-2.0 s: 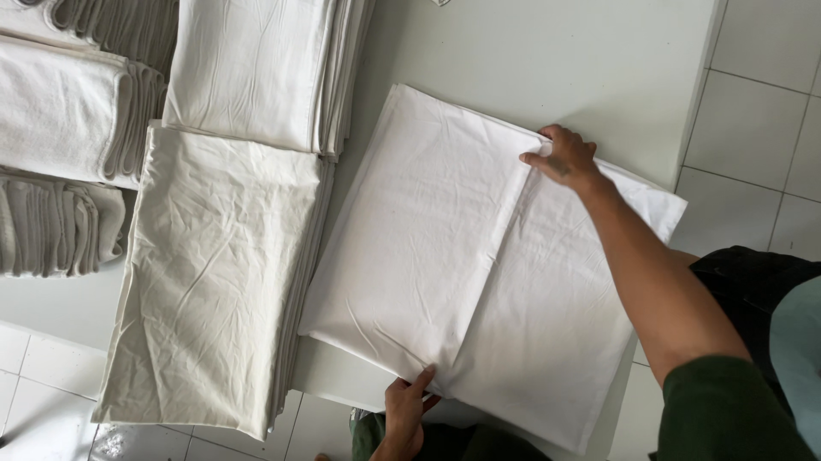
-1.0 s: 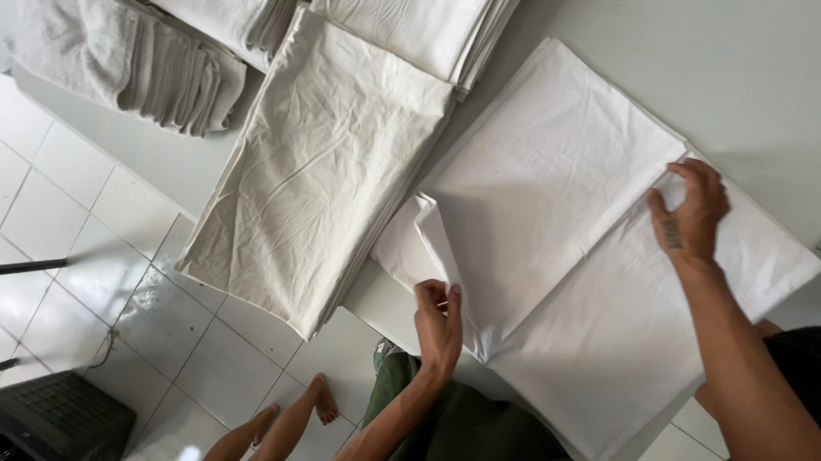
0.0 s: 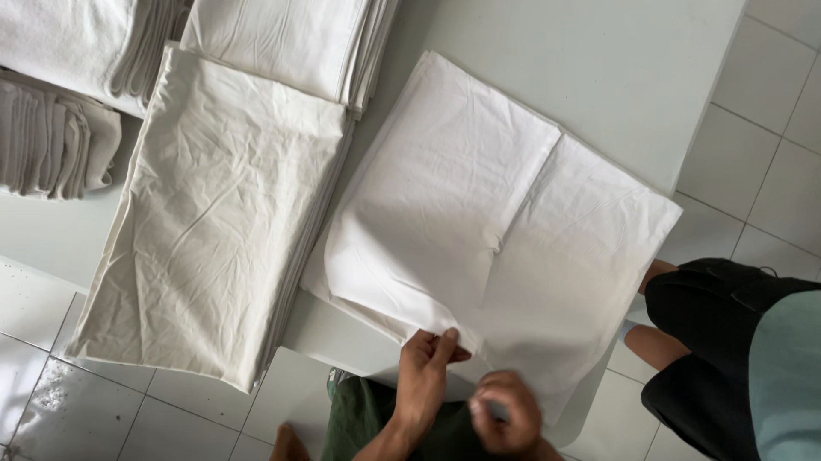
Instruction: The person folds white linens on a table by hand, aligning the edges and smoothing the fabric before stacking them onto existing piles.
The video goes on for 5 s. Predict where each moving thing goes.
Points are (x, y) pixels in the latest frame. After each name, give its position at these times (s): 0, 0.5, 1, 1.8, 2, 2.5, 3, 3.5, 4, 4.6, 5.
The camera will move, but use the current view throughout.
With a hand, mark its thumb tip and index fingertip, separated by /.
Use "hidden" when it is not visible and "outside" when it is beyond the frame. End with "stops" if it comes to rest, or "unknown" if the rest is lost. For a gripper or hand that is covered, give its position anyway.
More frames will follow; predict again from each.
white pillowcase: (498, 243) (495, 254) (490, 251) (476, 230) (546, 136) (515, 204) (499, 221) (499, 228) (499, 228) (500, 236) (495, 244)
off-white pillowcase: hidden hidden hidden (570, 259) (570, 259) (570, 259) (570, 259) (507, 351) (488, 346) (473, 349) (473, 349)
left hand: (454, 337)/(454, 353) (419, 384)/(423, 388) (415, 387)/(418, 385) unknown
right hand: (482, 400)/(485, 401) (570, 174)/(570, 161) (562, 133)/(556, 144) (678, 95)/(693, 78) (816, 81)/outside (655, 313)/(673, 306) (605, 341)/(622, 336) (549, 400)/(544, 406) (559, 412)/(558, 415) (597, 342)/(591, 351) (588, 356)/(581, 367)

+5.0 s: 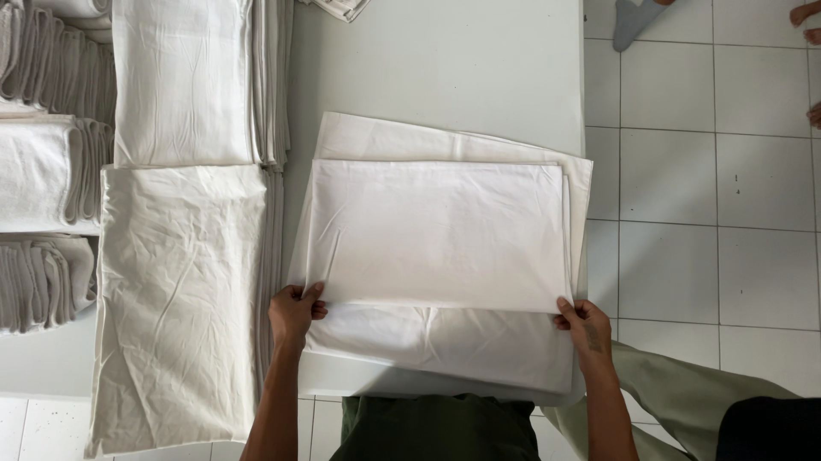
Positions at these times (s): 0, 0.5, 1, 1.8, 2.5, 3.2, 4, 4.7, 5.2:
left hand: (321, 293)/(315, 302) (395, 276)/(381, 249) (416, 282)/(394, 249) (439, 261)/(425, 231) (407, 285)/(387, 251) (341, 312)/(308, 285) (376, 195)/(348, 167) (317, 321)/(299, 314) (312, 293)/(309, 307)
right hand: (562, 305)/(563, 318) (433, 282)/(430, 252) (514, 210)/(529, 180) (456, 255)/(461, 225) (461, 262)/(465, 231) (537, 289)/(557, 260) (526, 197)/(545, 172) (538, 314)/(546, 309) (540, 299)/(542, 303)

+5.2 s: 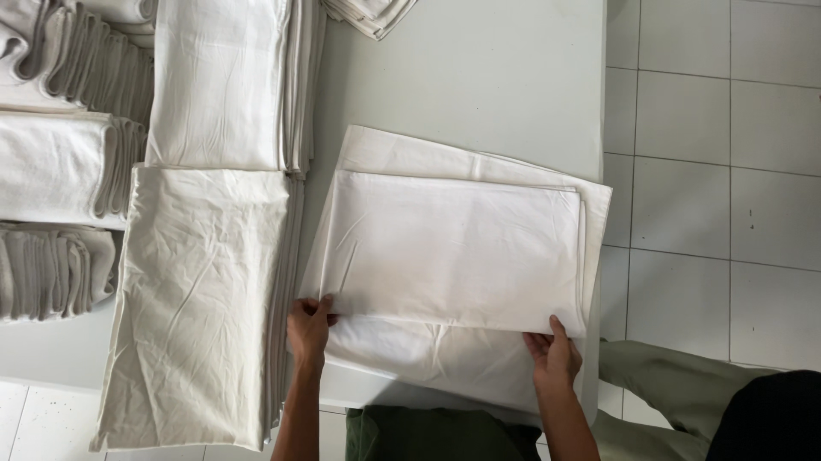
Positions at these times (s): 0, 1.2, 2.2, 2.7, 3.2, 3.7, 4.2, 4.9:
white pillowcase: (455, 252) (443, 216) (65, 340) (191, 294) (182, 298) (198, 296) stops
off-white pillowcase: (439, 355) (439, 355) (439, 355) (439, 355) (439, 355) (439, 355) (439, 355) (457, 262)
left hand: (328, 302)/(324, 316) (185, 282)/(156, 289) outside (253, 448)/(237, 456) (227, 445)/(204, 456) (203, 372)/(164, 379) outside (385, 374)/(392, 383)
right hand: (553, 324)/(554, 329) (705, 169)/(737, 149) (197, 147)/(192, 106) (283, 173)/(282, 150) (276, 174)/(266, 150) (255, 216)/(244, 186) (270, 251)/(261, 220) (518, 396)/(536, 363)

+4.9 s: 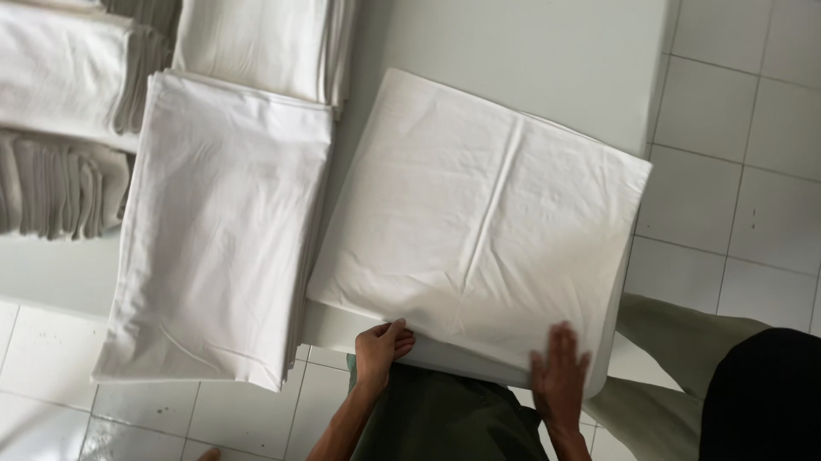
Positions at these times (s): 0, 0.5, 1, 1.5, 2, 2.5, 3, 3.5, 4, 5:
off-white pillowcase: (485, 224) (486, 224) (484, 224) (483, 231) (486, 230) (499, 189) (506, 143) (492, 208) (491, 220) (485, 240)
left hand: (405, 327)/(409, 337) (432, 331)/(429, 341) (451, 345)/(449, 350) (452, 347)/(449, 354) (450, 350)/(447, 356) (350, 265)/(352, 269) (358, 191)/(365, 199) (366, 261)/(359, 268) (366, 275)/(357, 279) (362, 295)/(352, 294)
right hand: (531, 360)/(551, 330) (558, 355)/(577, 328) (523, 240)/(530, 216) (505, 134)/(521, 120) (514, 135)/(523, 119) (640, 92)/(649, 60) (693, 204)/(714, 183) (611, 280)/(634, 261) (613, 294)/(631, 280) (599, 318)/(616, 300)

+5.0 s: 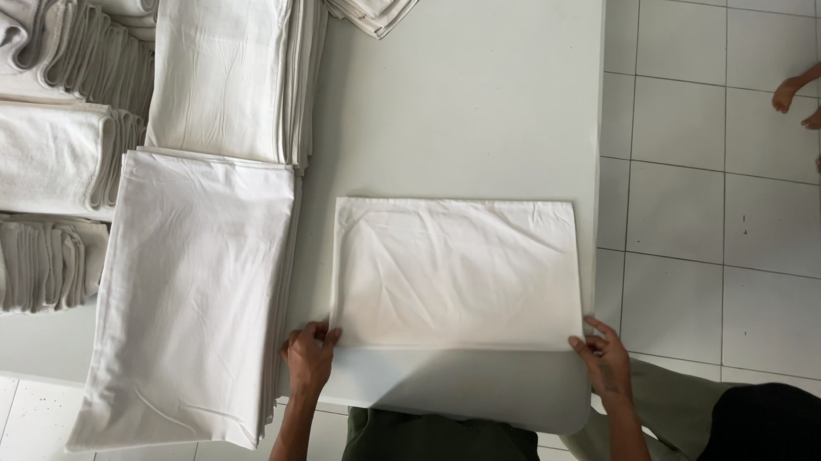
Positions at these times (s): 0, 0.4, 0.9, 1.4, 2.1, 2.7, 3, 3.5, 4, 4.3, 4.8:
off-white pillowcase: (457, 274) (456, 278) (456, 278) (456, 278) (454, 282) (456, 279) (456, 279) (458, 288) (460, 287) (458, 290) (455, 315)
left hand: (339, 339)/(329, 339) (340, 330)/(323, 317) (420, 255)/(395, 222) (433, 320)/(417, 285) (333, 354)/(325, 361) (333, 345)/(328, 350) (333, 344)/(331, 351) (330, 352)/(329, 358) (335, 361)/(337, 369) (344, 358)/(325, 377) (304, 363)/(283, 364)
right hand: (574, 344)/(591, 324) (566, 337)/(580, 325) (506, 254)/(516, 227) (465, 320)/(475, 289) (570, 354)/(580, 356) (576, 353)/(587, 356) (575, 350)/(582, 352) (581, 359)/(581, 360) (581, 363)/(586, 365) (582, 358)/(587, 367) (641, 350)/(659, 338)

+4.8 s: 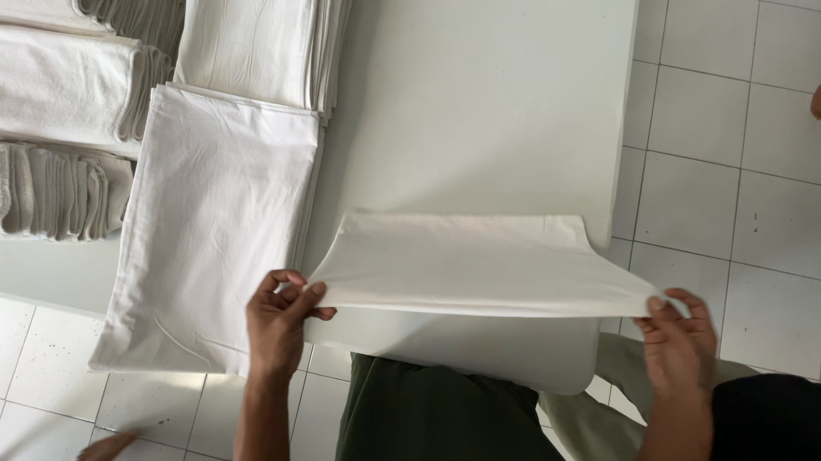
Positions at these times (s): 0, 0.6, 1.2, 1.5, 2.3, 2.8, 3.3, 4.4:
off-white pillowcase: (471, 266) (479, 209) (370, 280) (142, 203) (226, 235) (222, 238) (197, 226) (223, 199)
left hand: (325, 293)/(304, 293) (272, 221)/(253, 225) (139, 335)/(122, 344) outside (282, 369)/(284, 369) (132, 339)/(142, 359) (141, 321)/(92, 345) (309, 233)/(298, 222)
right hand: (652, 310)/(670, 300) (695, 214)/(720, 200) (568, 159)/(580, 141) (366, 29)/outside (322, 125)/(319, 112) (269, 124)/(272, 110) (213, 110)/(196, 92) (473, 197)/(481, 171)

